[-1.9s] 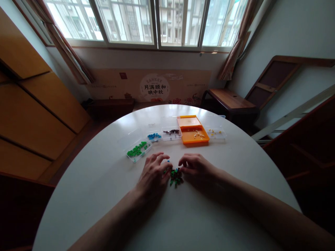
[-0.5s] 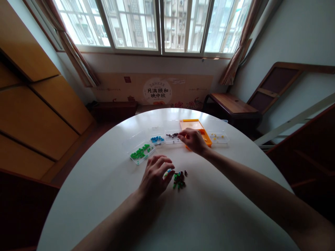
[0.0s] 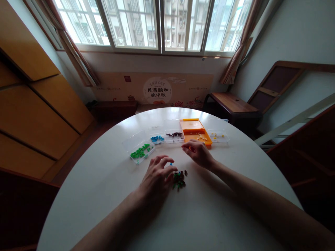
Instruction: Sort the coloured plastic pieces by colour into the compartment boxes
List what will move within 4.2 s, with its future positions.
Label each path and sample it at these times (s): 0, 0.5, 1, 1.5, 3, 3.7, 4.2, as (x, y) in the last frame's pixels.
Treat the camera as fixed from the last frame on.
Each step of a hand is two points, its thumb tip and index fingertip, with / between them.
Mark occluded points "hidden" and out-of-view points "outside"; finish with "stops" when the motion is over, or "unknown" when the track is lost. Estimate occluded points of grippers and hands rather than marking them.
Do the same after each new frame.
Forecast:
dark brown plastic piece: hidden hidden (177, 166) (177, 134) hidden hidden hidden
left hand: (171, 173)/(177, 172) (174, 171)/(175, 173) (172, 166)/(173, 167) (171, 169)/(172, 169) (172, 180)/(174, 181) (176, 173)/(175, 175) (174, 170)/(174, 172)
right hand: (184, 148)/(182, 149) (182, 160)/(180, 161) (179, 167)/(178, 169) (179, 136)/(177, 135) (179, 175)/(182, 171) (178, 176)/(180, 178) (178, 174)/(178, 174)

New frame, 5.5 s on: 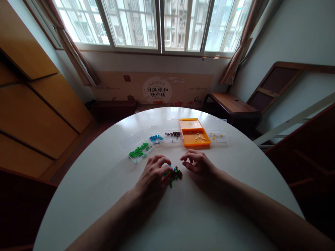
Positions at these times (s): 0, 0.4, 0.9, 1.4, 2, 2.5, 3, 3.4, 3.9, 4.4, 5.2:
dark brown plastic piece: hidden hidden hidden hidden hidden (173, 168) (174, 168) (177, 134) hidden hidden hidden
right hand: (184, 164)/(181, 163) (178, 171)/(175, 170) (175, 174)/(171, 173) (174, 174)/(174, 174) (175, 172)/(174, 172) (176, 169)/(176, 170) (178, 169)/(176, 172) (178, 135)/(177, 136) (183, 150)/(181, 151) (184, 160)/(181, 161) (176, 170)/(172, 170)

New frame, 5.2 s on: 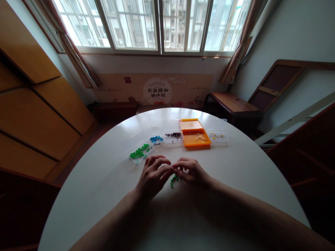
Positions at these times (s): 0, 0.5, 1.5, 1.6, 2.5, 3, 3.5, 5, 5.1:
dark brown plastic piece: hidden hidden hidden hidden (170, 166) (172, 158) (177, 138) hidden hidden
left hand: (172, 171)/(173, 170) (168, 167)/(169, 166) (167, 174)/(170, 172) (169, 174)/(171, 173) (169, 164)/(168, 167) (167, 163)/(167, 166) (168, 167)/(169, 167) (173, 177)/(177, 178) (174, 175)/(178, 176)
right hand: (175, 171)/(171, 172) (176, 166)/(174, 166) (182, 153)/(179, 153) (182, 155)/(179, 155) (171, 168)/(173, 169) (173, 158)/(172, 161) (179, 140)/(177, 140) (181, 164)/(179, 166) (181, 164)/(179, 166)

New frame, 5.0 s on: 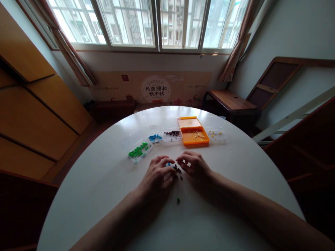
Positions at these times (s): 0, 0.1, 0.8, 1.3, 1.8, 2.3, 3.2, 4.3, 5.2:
green plastic piece: (178, 201) (178, 201) (178, 201) (178, 201) (178, 201) (169, 164) hidden hidden hidden
left hand: (172, 175)/(176, 176) (172, 173)/(176, 174) (170, 166)/(170, 168) (159, 160)/(160, 160) (155, 157)/(156, 157) (158, 161)/(159, 161) (138, 146)/(136, 144) (169, 170)/(170, 169) (151, 155)/(152, 154)
right hand: (179, 162)/(178, 164) (180, 162)/(178, 164) (175, 168)/(174, 168) (175, 130)/(174, 128) (178, 216)/(175, 209) (169, 164)/(169, 165) (172, 172)/(170, 170) (170, 168)/(172, 172) (177, 172)/(174, 173)

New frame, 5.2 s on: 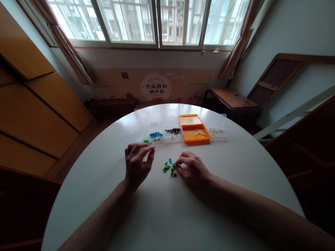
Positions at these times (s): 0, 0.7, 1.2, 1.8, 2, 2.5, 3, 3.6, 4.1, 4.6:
left hand: (153, 151)/(154, 150) (168, 166)/(170, 165) (148, 146)/(148, 145) (155, 152)/(157, 150) (159, 156)/(162, 154) (163, 162)/(165, 163) (171, 170)/(171, 167) (144, 145)/(144, 142) (164, 167)/(166, 168) (166, 164)/(167, 166)
right hand: (179, 168)/(176, 168) (172, 166)/(172, 168) (177, 165)/(174, 165) (173, 173)/(170, 172) (173, 173)/(171, 174) (173, 171)/(172, 170) (173, 165)/(173, 166) stops

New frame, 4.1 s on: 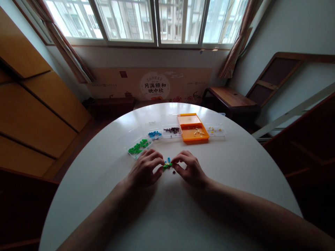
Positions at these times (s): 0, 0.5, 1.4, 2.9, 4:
left hand: (162, 167)/(164, 168) (164, 164)/(165, 165) (155, 153)/(157, 151) (152, 149)/(153, 147) (168, 164)/(168, 162)
right hand: (174, 165)/(172, 165) (172, 166)/(171, 166) (170, 171)/(170, 174) (171, 171)/(168, 170) (171, 157)/(171, 160)

